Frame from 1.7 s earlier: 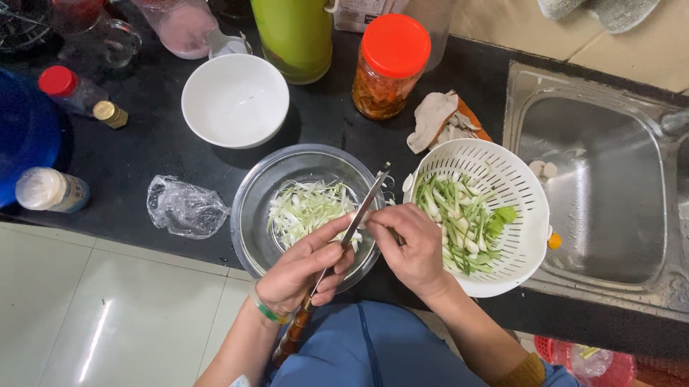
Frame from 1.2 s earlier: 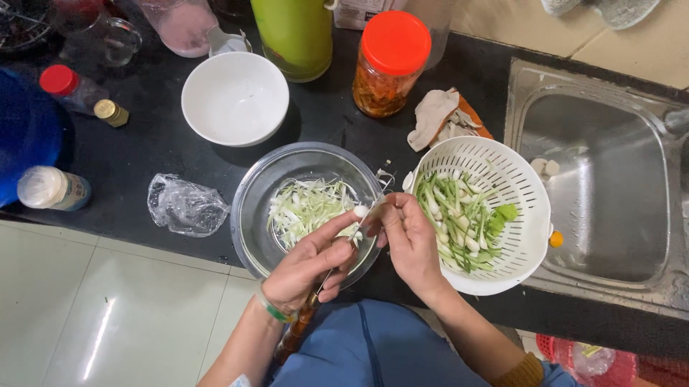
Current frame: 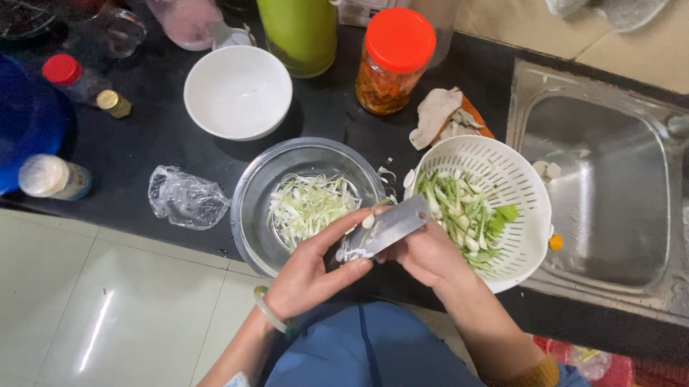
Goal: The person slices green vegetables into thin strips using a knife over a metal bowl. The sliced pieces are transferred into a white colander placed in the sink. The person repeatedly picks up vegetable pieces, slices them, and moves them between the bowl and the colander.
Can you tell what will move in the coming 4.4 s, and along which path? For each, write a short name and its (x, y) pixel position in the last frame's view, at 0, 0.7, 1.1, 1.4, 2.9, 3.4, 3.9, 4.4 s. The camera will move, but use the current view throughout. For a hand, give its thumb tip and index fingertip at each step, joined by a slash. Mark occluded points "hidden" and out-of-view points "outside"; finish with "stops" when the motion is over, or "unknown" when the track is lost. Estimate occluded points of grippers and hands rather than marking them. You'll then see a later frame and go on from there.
kitchen knife with wooden handle: (371, 238) (357, 235) (354, 233) (358, 237) (358, 232) (367, 244) stops
green onion stalk: (372, 216) (366, 197) (362, 195) (364, 198) (357, 213) (367, 207) (361, 214) (365, 210)
left hand: (369, 264)/(368, 207) (359, 261)/(357, 209) (359, 254)/(358, 207) (360, 259)/(359, 205) (357, 254)/(349, 216) (368, 265)/(362, 211) (366, 260)/(353, 228) (366, 265)/(357, 218)
right hand: (385, 212)/(374, 215) (364, 202)/(365, 196) (370, 210)/(369, 198) (367, 211)/(367, 200) (364, 230)/(362, 217) (370, 219)/(373, 208) (368, 226)/(367, 216) (370, 219)/(370, 213)

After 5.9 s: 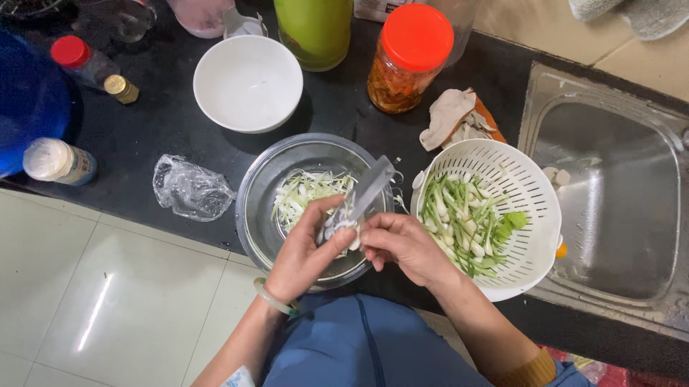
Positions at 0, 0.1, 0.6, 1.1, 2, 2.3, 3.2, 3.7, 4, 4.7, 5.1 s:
kitchen knife with wooden handle: (347, 213) (347, 211) (322, 197) (365, 239) (368, 238) (367, 236) (370, 237) (320, 197) (371, 236) (356, 230) (313, 214)
green onion stalk: (356, 230) (358, 234) (362, 220) (375, 204) (373, 208) (369, 211) (374, 201) (382, 220) (373, 206) (358, 217) hidden
left hand: (354, 235)/(345, 199) (351, 233)/(343, 197) (332, 223)/(324, 190) (357, 254)/(352, 215) (369, 260)/(362, 221) (363, 257)/(356, 224) (372, 260)/(366, 211) (323, 218)/(311, 193) (336, 233)/(328, 203) (353, 251)/(351, 218) (312, 222)/(303, 196)
right hand: (361, 235)/(360, 236) (358, 232)/(355, 231) (360, 225)/(354, 223) (370, 207)/(368, 197) (373, 222)/(371, 211) (371, 229)/(371, 217) (376, 218)/(378, 206) (381, 228)/(376, 199) (373, 214)/(380, 192) (361, 222)/(365, 200) (352, 244)/(344, 205)

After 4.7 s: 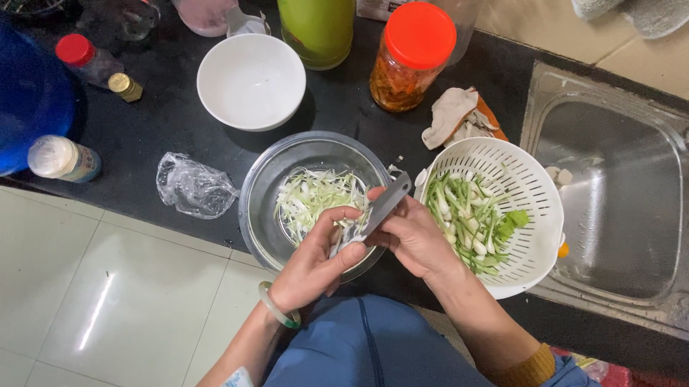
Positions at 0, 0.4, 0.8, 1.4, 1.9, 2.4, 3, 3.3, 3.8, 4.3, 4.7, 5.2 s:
kitchen knife with wooden handle: (362, 225) (319, 208) (308, 217) (402, 244) (386, 243) (387, 238) (382, 238) (385, 235) (362, 219) (373, 217) (367, 215) (350, 197)
green onion stalk: hidden hidden hidden (443, 193) (398, 194) (388, 199) (387, 195) (386, 198) (366, 194) (380, 192) (373, 181) (368, 227)
left hand: (359, 245)/(356, 212) (318, 216)/(308, 191) (311, 216)/(302, 201) (395, 274)/(395, 216) (387, 268)/(386, 220) (388, 262)/(379, 203) (385, 264)/(380, 207) (385, 261)/(376, 213) (356, 244)/(358, 202) (364, 243)/(367, 202) (377, 232)/(368, 185) (355, 222)/(350, 178)
right hand: (366, 216)/(370, 195) (356, 239)/(349, 201) (428, 205)/(429, 196) (442, 211)/(433, 206) (397, 208)/(392, 205) (385, 235)/(383, 223) (391, 215)/(387, 204) (388, 223)/(387, 210) (462, 226)/(455, 213) (440, 205)/(439, 194) (371, 211)/(374, 194) (384, 243)/(381, 237)

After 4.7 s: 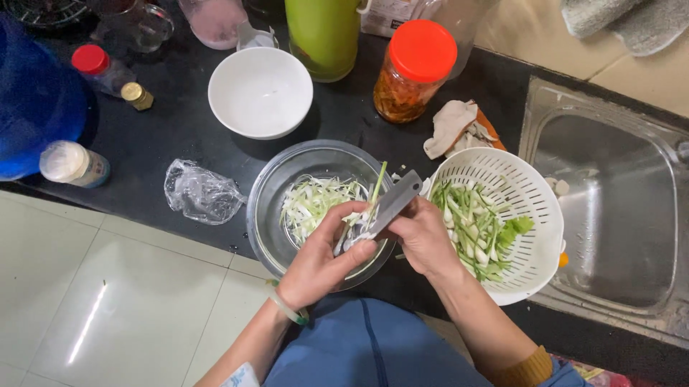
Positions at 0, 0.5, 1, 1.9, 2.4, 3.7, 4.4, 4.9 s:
kitchen knife with wooden handle: (371, 220) (355, 203) (373, 222) (372, 221) (322, 212) (407, 246) (390, 237) (388, 241)
green onion stalk: (377, 188) (371, 233) (373, 191) (373, 199) hidden hidden hidden hidden
green onion stalk: hidden hidden hidden hidden hidden (441, 204) (382, 209) (391, 199)
left hand: (381, 236)/(372, 191) (360, 227)/(355, 185) (377, 249)/(367, 199) (373, 247)/(366, 202) (323, 211)/(322, 203) (400, 274)/(403, 221) (388, 262)/(386, 208) (386, 267)/(382, 215)
right hand: (374, 217)/(377, 201) (387, 249)/(384, 243) (378, 208)/(377, 200) (380, 217)/(380, 209) (372, 235)/(371, 220) (440, 219)/(438, 220) (399, 216)/(400, 206) (392, 212)/(390, 199)

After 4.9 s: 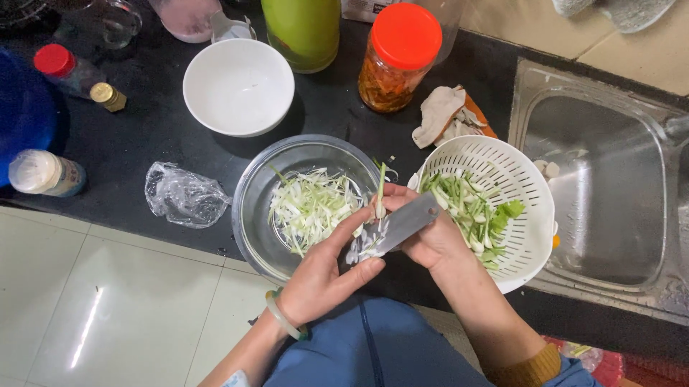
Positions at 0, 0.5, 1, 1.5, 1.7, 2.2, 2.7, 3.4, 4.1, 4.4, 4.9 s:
kitchen knife with wooden handle: (379, 236) (375, 238) (359, 210) (376, 231) (373, 227) (367, 210) (375, 233) (371, 227) (372, 235) (339, 211) (375, 241)
green onion stalk: (381, 191) (378, 195) (372, 239) (375, 193) (370, 202) (367, 245) (368, 200) (375, 199) (368, 205) (367, 235) (370, 207)
left hand: (378, 263)/(371, 209) (376, 261)/(371, 217) (365, 233)/(357, 194) (381, 252)/(372, 200) (376, 254)/(364, 213) (369, 237)/(353, 189) (376, 258)/(367, 207) (373, 252)/(364, 207) (373, 259)/(366, 213) (346, 231)/(333, 206) (366, 260)/(357, 220)
right hand: (383, 204)/(380, 191) (386, 208)/(382, 201) (377, 244)/(370, 231) (380, 208)/(380, 199) (379, 218)/(378, 205) (368, 250)/(364, 233) (377, 209)/(380, 206) (385, 215)/(386, 206) (373, 224)/(372, 208) (373, 243)/(369, 225) (376, 219)/(377, 205)

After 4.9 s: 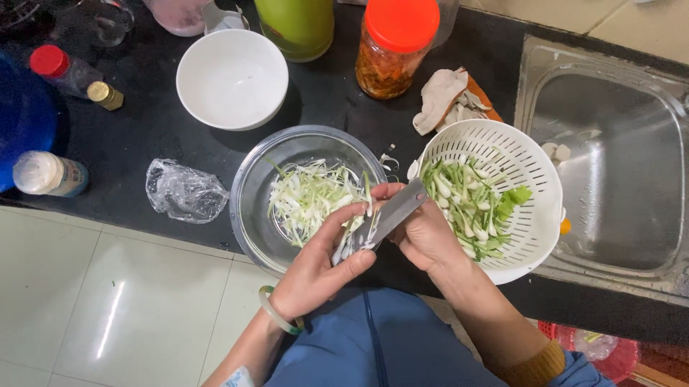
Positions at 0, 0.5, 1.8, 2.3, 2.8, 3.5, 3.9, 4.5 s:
kitchen knife with wooden handle: (371, 230) (333, 203) (376, 218) (389, 226) (378, 226) (380, 227) (350, 207) (368, 230)
green onion stalk: (368, 196) (369, 215) hidden hidden hidden hidden hidden hidden
green onion stalk: hidden hidden (451, 176) (397, 182) (382, 186) (382, 197) (370, 216) (370, 194)
left hand: (363, 250)/(354, 209) (338, 226)/(327, 196) (370, 241)/(367, 201) (396, 251)/(385, 192) (382, 252)/(370, 197) (386, 245)/(366, 183) (357, 229)/(347, 186) (371, 253)/(361, 196)
right hand: (374, 207)/(375, 193) (374, 225)/(371, 209) (453, 185)/(436, 180) (401, 189)/(393, 186) (385, 198)/(379, 178) (390, 211)/(381, 175) (375, 222)/(365, 189) (374, 210)/(373, 170)

